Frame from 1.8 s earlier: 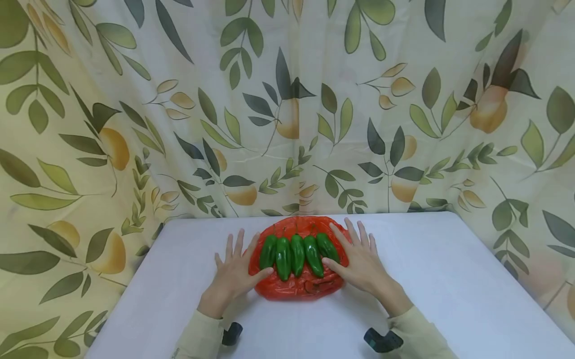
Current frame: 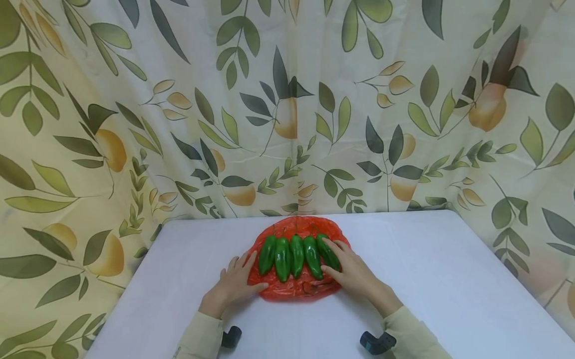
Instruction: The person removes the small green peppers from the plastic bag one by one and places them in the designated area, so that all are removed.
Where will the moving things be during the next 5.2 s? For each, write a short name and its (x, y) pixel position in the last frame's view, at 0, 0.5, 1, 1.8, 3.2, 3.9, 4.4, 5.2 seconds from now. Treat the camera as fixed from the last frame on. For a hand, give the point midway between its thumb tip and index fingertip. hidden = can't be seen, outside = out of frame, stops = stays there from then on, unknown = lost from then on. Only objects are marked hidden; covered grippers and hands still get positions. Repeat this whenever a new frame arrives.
small green pepper: (328, 252) (329, 255) (329, 255) (331, 252) (354, 229) (361, 228) (364, 232) (360, 243)
right hand: (332, 252) (333, 254) (333, 257) (338, 252) (362, 229) (370, 232) (374, 234) (375, 245)

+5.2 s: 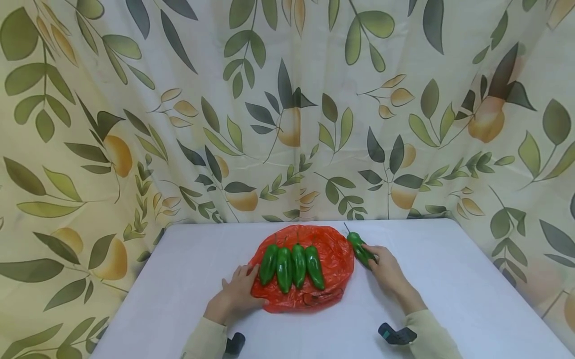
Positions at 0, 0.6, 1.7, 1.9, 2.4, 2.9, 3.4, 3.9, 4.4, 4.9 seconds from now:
right hand: (375, 252) (370, 251) (380, 247) (378, 242) (365, 235) (342, 247) (331, 257) (331, 258) (325, 262) (320, 265)

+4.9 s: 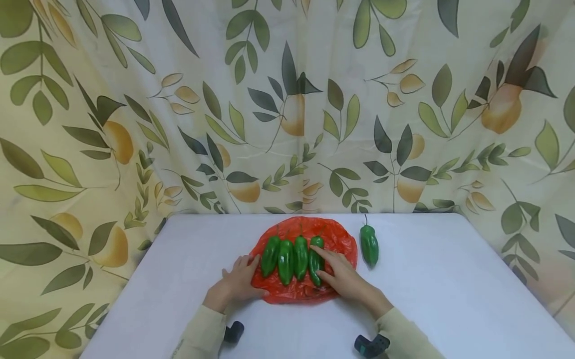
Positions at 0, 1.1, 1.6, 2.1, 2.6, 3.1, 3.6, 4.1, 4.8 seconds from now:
small green pepper: (316, 260) (332, 247) (344, 238) (359, 231) (373, 226) (382, 229) (387, 236) (387, 245) (385, 247)
right hand: (323, 258) (336, 247) (350, 237) (365, 228) (378, 226) (387, 226) (393, 234) (393, 241) (392, 240)

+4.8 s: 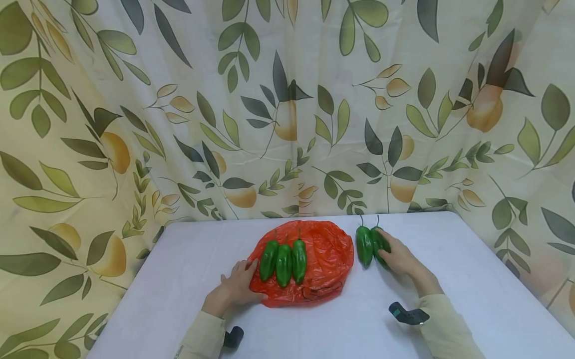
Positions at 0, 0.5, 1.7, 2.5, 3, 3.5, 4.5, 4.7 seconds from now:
right hand: (387, 239) (389, 235) (366, 230) (340, 241) (323, 255) (310, 270) (311, 274) (316, 271)

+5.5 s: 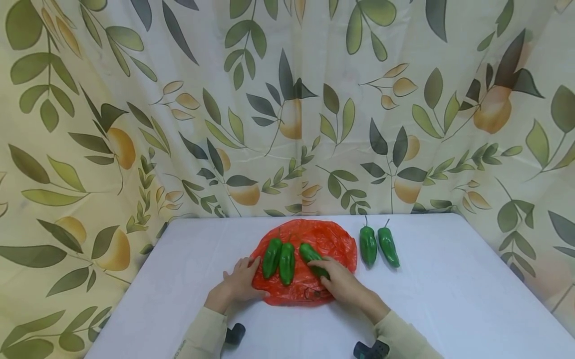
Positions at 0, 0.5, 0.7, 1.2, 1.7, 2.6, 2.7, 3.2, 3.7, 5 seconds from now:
small green pepper: (314, 260) (326, 243) (329, 239) (336, 230) (348, 224) (374, 217) (376, 217) (391, 221) (401, 228) (402, 247)
right hand: (325, 271) (333, 253) (336, 250) (343, 242) (353, 236) (378, 229) (380, 228) (394, 229) (406, 232) (411, 243)

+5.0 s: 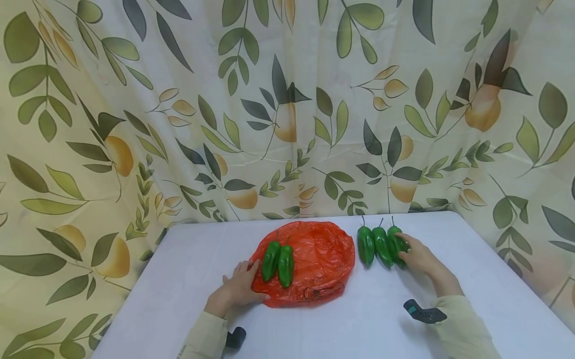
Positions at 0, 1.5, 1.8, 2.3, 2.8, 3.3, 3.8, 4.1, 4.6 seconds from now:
right hand: (408, 242) (399, 227) (386, 226) (367, 228) (339, 239) (311, 249) (297, 256) (294, 262) (293, 268)

